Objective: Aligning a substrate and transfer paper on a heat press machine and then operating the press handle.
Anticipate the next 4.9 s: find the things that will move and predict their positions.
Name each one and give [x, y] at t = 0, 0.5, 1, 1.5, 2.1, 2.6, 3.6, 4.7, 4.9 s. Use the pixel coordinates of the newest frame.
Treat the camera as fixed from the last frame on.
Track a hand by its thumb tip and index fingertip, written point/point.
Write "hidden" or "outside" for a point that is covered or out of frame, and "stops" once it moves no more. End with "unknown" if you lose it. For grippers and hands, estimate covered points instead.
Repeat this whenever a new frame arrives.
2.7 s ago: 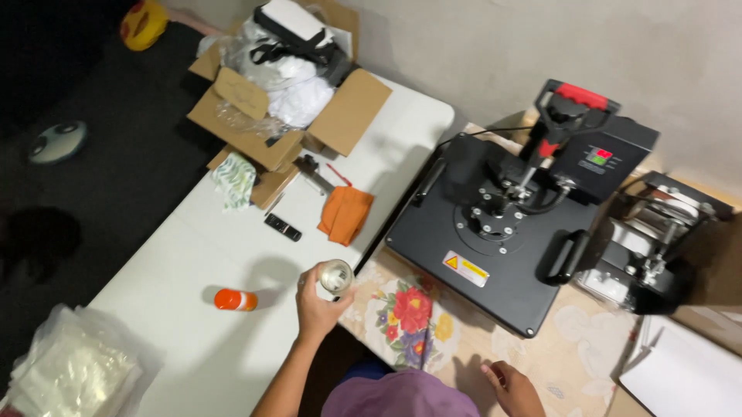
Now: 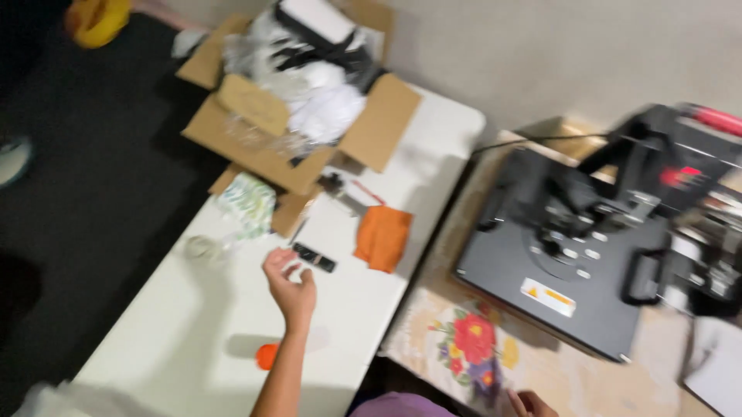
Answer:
left hand: [303, 272]/[280, 250] [690, 224]/[734, 188] outside/[697, 132] outside/[702, 140] outside/[712, 130] stops
right hand: [508, 391]/[513, 400] [689, 308]/[697, 313] [667, 257]/[680, 255] [652, 262]/[678, 256] [643, 264]/[677, 252] stops

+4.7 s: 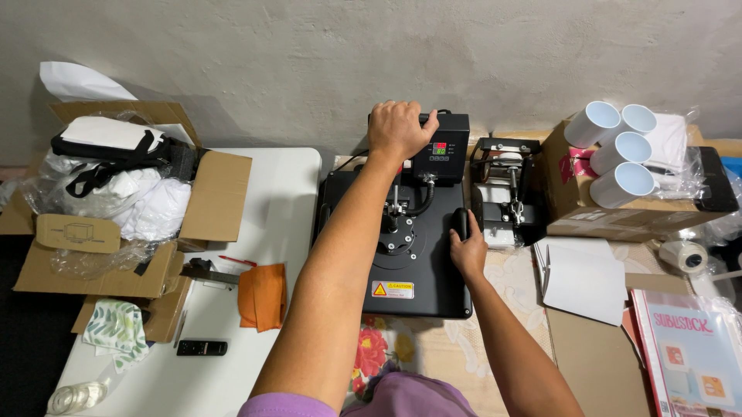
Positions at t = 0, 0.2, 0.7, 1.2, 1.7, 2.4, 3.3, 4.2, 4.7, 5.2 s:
heat press lever handle with red grip: [400, 120] [400, 121] [399, 122] [399, 121] [397, 129] [394, 251] [394, 295] stops
left hand: [436, 115]/[414, 123] [436, 115]/[414, 123] [434, 116]/[413, 123] [434, 115]/[414, 124] [442, 152]/[409, 145] [425, 262]/[407, 254] [415, 307]/[408, 292] [412, 309]/[407, 302] stops

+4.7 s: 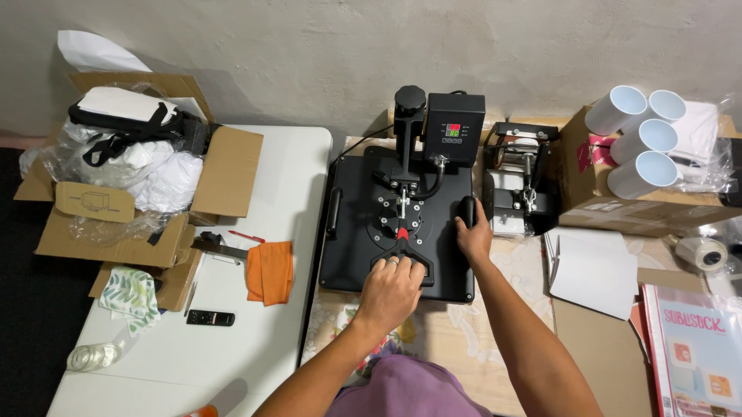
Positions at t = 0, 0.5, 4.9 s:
left hand: [418, 283]/[412, 280] [420, 286]/[413, 280] [406, 289]/[398, 272]
right hand: [457, 218]/[477, 197] [456, 215]/[477, 196] [498, 211]/[509, 203]

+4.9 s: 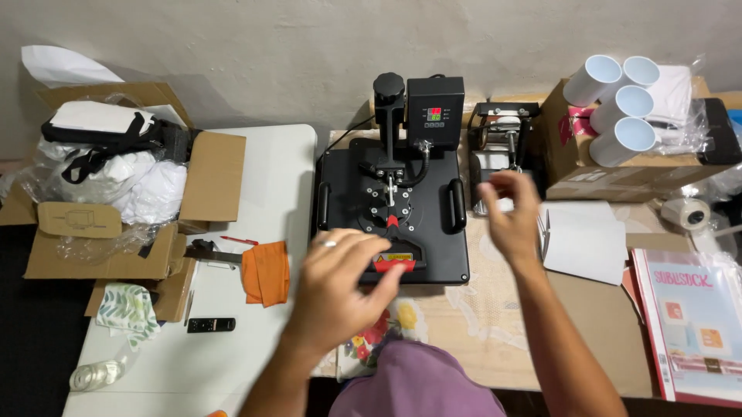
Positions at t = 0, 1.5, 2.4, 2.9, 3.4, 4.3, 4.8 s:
left hand: [395, 268]/[385, 252] [413, 263]/[408, 266] stops
right hand: [483, 187]/[493, 179] [447, 196]/[463, 182] [447, 197]/[459, 191] stops

